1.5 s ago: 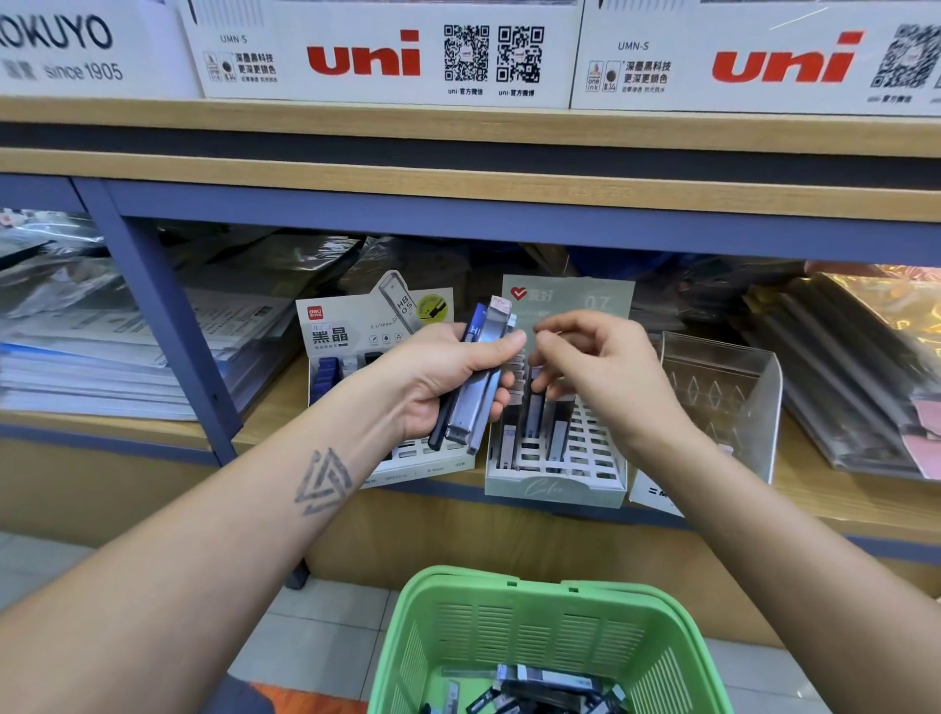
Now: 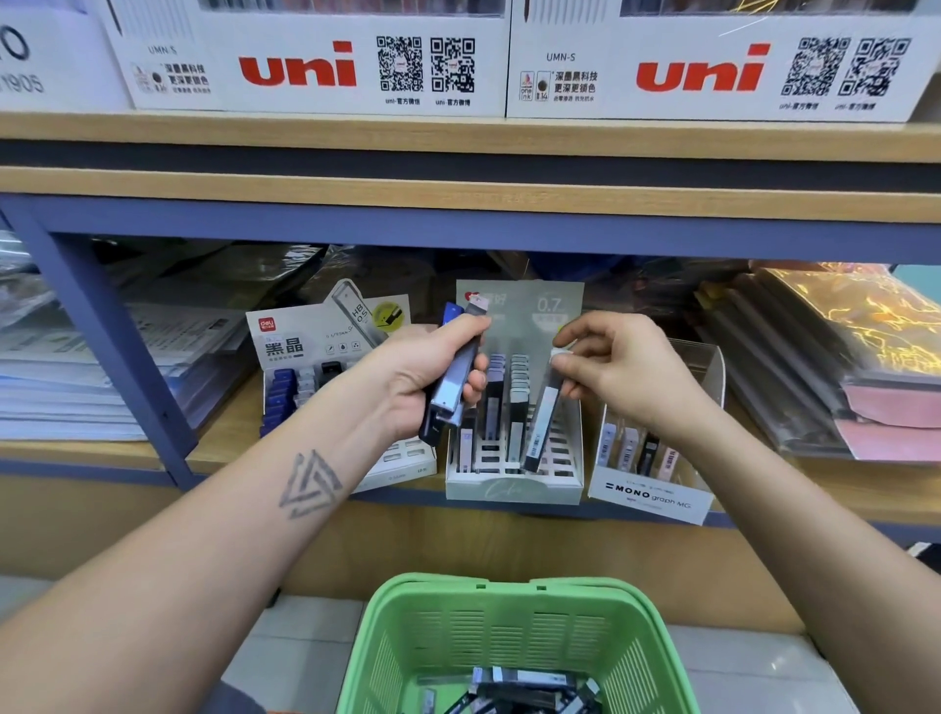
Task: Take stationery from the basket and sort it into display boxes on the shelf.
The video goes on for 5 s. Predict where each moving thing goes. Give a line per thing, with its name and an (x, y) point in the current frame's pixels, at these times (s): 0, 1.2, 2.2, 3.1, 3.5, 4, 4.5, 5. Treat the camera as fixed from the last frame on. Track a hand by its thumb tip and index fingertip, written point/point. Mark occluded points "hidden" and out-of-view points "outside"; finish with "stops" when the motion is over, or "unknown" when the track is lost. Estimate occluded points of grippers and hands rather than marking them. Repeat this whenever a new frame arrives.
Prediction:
bunch of pencil lead cases: (451, 374) (452, 391) (429, 377) (469, 376) (474, 378) (468, 380) stops
lead case with light blue cap: (544, 411) (519, 431) stops
lead case with pink cap: hidden (459, 383) (484, 363) (551, 371) (549, 384) (540, 399) (539, 398) (542, 378)
left hand: (497, 324)/(483, 345) (501, 339)/(486, 362) (495, 345)/(472, 347) (502, 326)/(501, 345) (511, 326)/(511, 347) (504, 327)/(504, 348) stops
right hand: (557, 359)/(556, 349) (535, 398)/(521, 386) (532, 331)/(530, 326) (558, 338)/(559, 325) (560, 352)/(560, 343) (546, 367)/(540, 358) (540, 367)/(537, 358) (547, 350)/(547, 342)

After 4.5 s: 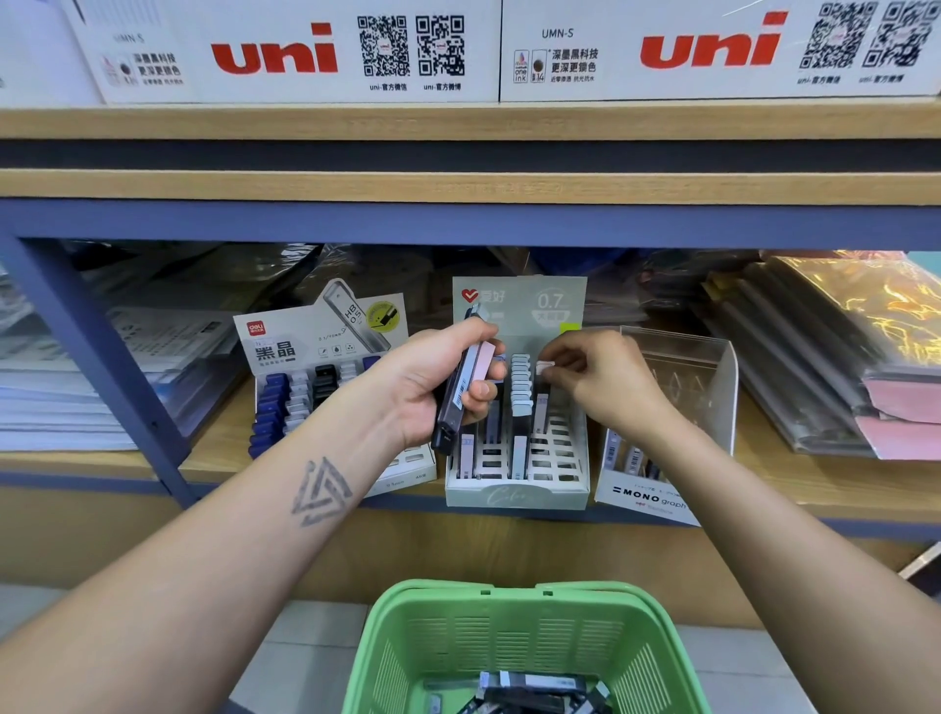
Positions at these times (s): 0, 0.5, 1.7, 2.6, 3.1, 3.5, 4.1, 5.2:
bunch of pencil lead cases: (463, 387) (462, 387) (477, 405) (443, 411) (461, 377) (465, 385) (459, 391) (420, 409)
lead case with pink cap: (541, 399) (543, 378) hidden (539, 384) stops
lead case with light blue cap: hidden hidden (480, 397) (559, 373) (578, 374) (571, 378) (563, 392) (559, 392)
blue HB lead case: hidden hidden hidden hidden hidden hidden (472, 351) (501, 338)
small pink lead case: (481, 368) (481, 368) (506, 388) (463, 398) (474, 366) (478, 370) (475, 376) (442, 384)
black HB lead case: hidden hidden (451, 442) (427, 438) (450, 405) (453, 412) (447, 417) (402, 432)
left hand: (502, 333)/(503, 354) (500, 334)/(503, 354) (530, 333)/(532, 379) (495, 355)/(492, 381) (498, 325)/(499, 347) (496, 330)/(505, 354) (492, 336)/(502, 361) (473, 353)/(483, 372)
right hand: (542, 367)/(538, 357) (548, 349)/(548, 340) (516, 343)/(506, 345) (574, 316)/(569, 302) (586, 336)/(583, 320) (576, 346)/(573, 330) (569, 359)/(559, 355) (545, 330)/(545, 322)

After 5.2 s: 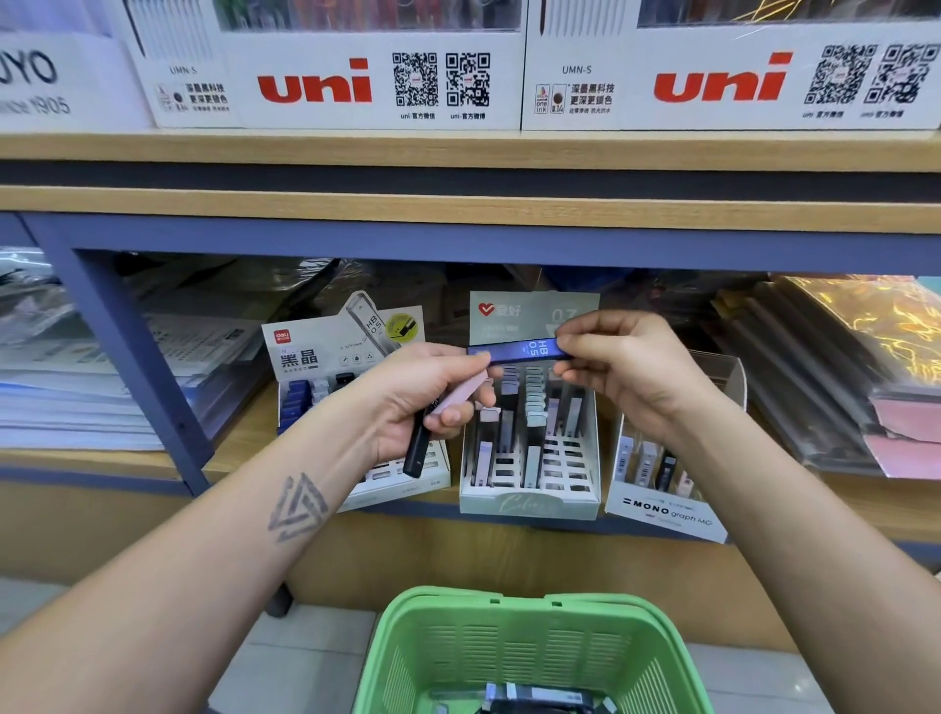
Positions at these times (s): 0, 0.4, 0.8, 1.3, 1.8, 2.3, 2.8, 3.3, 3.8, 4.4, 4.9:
bunch of pencil lead cases: (438, 417) (323, 409) (293, 407) (300, 400) (308, 401) hidden hidden hidden hidden hidden hidden
blue HB lead case: (518, 350) (442, 358) (404, 390) (397, 393) stops
small pink lead case: (460, 393) (344, 385) (307, 385) (315, 376) (320, 377) (369, 371) (517, 377) (615, 394) (686, 424) (707, 471) (698, 473)
black HB lead case: (421, 439) (313, 429) (280, 431) (288, 426) (298, 428) (319, 439) (413, 442) (520, 444) (593, 453) (622, 459) (630, 464)
left hand: (491, 364)/(499, 383) (372, 370)/(372, 377) (318, 368)/(330, 376) (328, 359)/(339, 359) (329, 364)/(342, 367) (378, 369)/(396, 374) (486, 390)/(495, 399) (590, 390)/(596, 410) (667, 419)/(668, 418) (656, 414)/(665, 414) (658, 423)/(663, 415)
right hand: (560, 344)/(559, 337) (475, 335)/(470, 321) (412, 366)/(402, 364) (404, 376)/(391, 371) (403, 379)/(392, 375) (405, 364)/(393, 340) (550, 354)/(537, 361) (647, 405)/(642, 392) (686, 453)/(682, 428) (697, 457)/(696, 443) (702, 467)/(697, 463)

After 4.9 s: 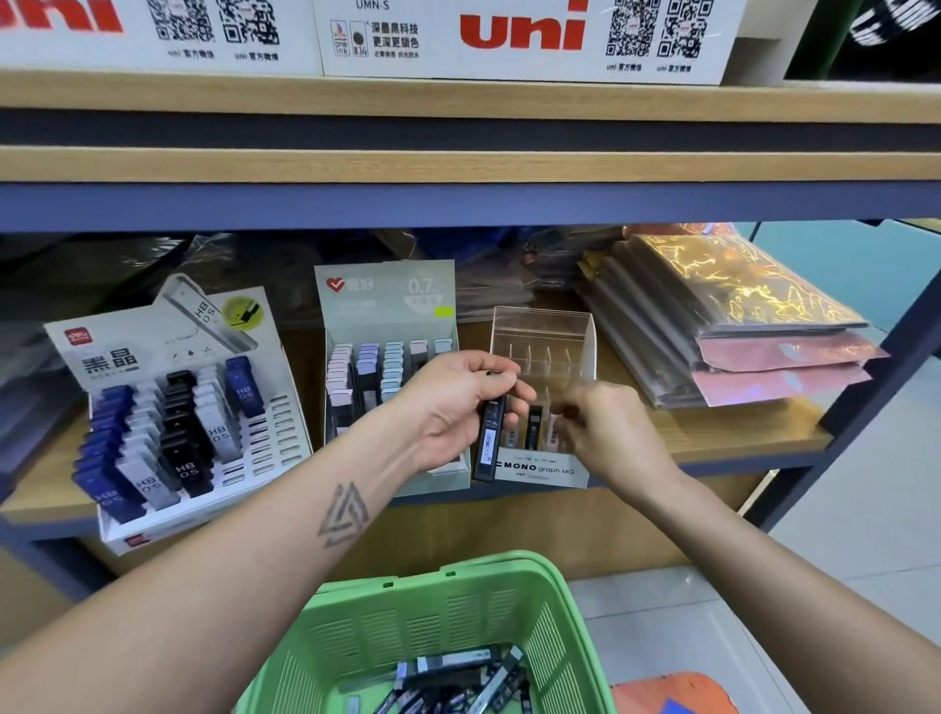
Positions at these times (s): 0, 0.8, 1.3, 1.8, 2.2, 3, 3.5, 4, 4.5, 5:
small pink lead case: (557, 427) hidden hidden (536, 427) stops
black HB lead case: (490, 428) (434, 354) (347, 358) (256, 401) (219, 421) (262, 372) (249, 374) stops
left hand: (511, 384)/(518, 375) (395, 304)/(410, 304) (327, 304)/(344, 311) (194, 366)/(208, 368) (128, 414)/(155, 388) (166, 409)/(186, 384) (170, 408)/(187, 388) (168, 409)/(187, 387) (165, 412)/(188, 388) (172, 413)/(191, 394)
right hand: (563, 420)/(558, 418) (453, 386)/(439, 365) (324, 392)/(349, 337) (253, 361)/(244, 349) (215, 388)/(201, 371) (278, 353)/(265, 346) (273, 337)/(263, 334) (258, 345)/(252, 335) (255, 341)/(251, 333) (263, 351)/(258, 338)

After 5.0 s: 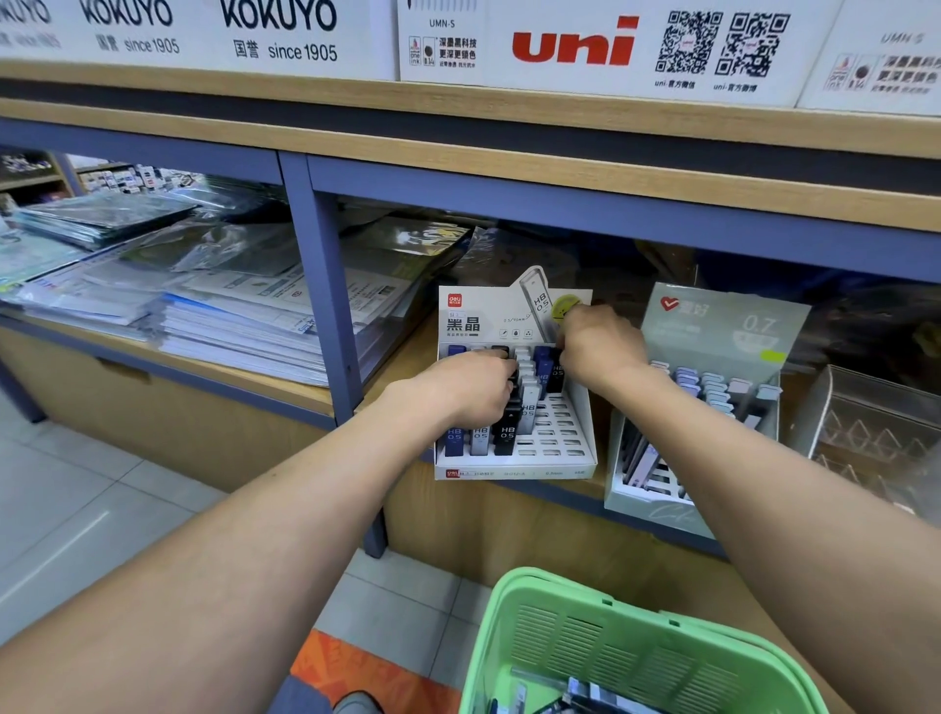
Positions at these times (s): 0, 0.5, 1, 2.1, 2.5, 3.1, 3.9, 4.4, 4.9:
left hand: (505, 382)/(510, 369) (509, 362)/(511, 361) (582, 617)/(591, 612) outside outside outside outside outside outside
right hand: (576, 349)/(570, 336) (590, 352)/(561, 340) (670, 660)/(643, 664) outside/(627, 701) outside outside outside outside outside

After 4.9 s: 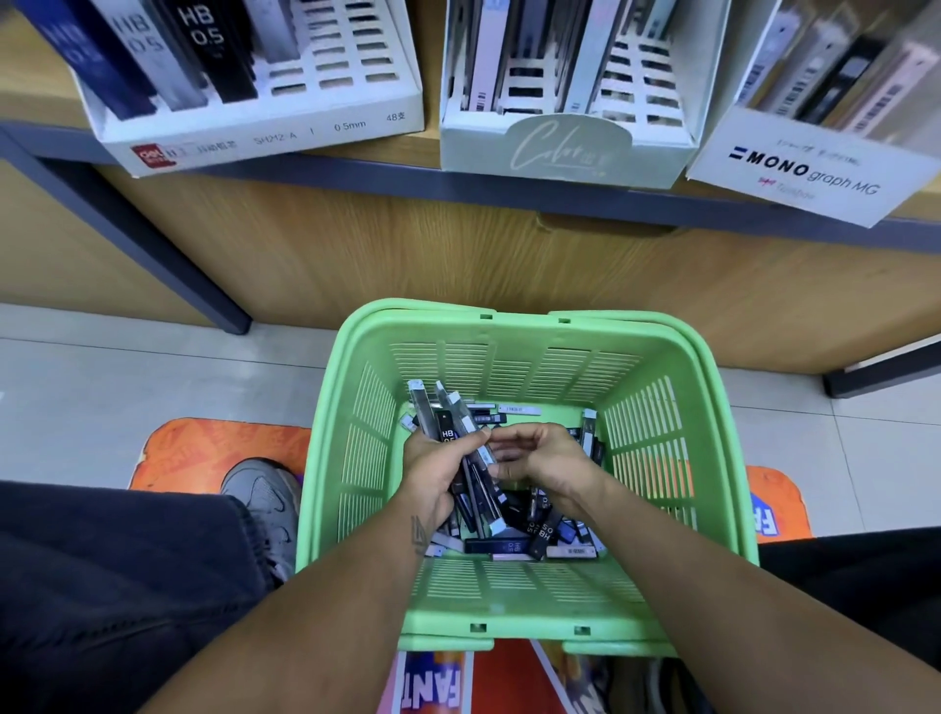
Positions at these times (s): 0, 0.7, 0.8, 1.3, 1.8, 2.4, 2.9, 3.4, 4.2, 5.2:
bunch of pencil lead cases: (463, 456) (462, 446) (462, 444) (462, 444) (470, 442) (463, 436) (461, 435) (487, 466) (489, 430) outside
left hand: (499, 435)/(467, 439) (489, 429)/(454, 425) (499, 425)/(458, 423) (492, 425)/(473, 425) (509, 433)/(474, 423) (490, 436)/(471, 419) (495, 443)/(469, 429) (517, 485)/(499, 450) (528, 447)/(502, 416) (604, 29)/outside
right hand: (495, 483)/(486, 444) (521, 514)/(498, 491) (521, 514)/(500, 491) (506, 505)/(488, 495) (510, 493)/(492, 478) (505, 497)/(473, 476) (511, 498)/(476, 480) (533, 434)/(475, 382) (512, 405)/(518, 383) outside

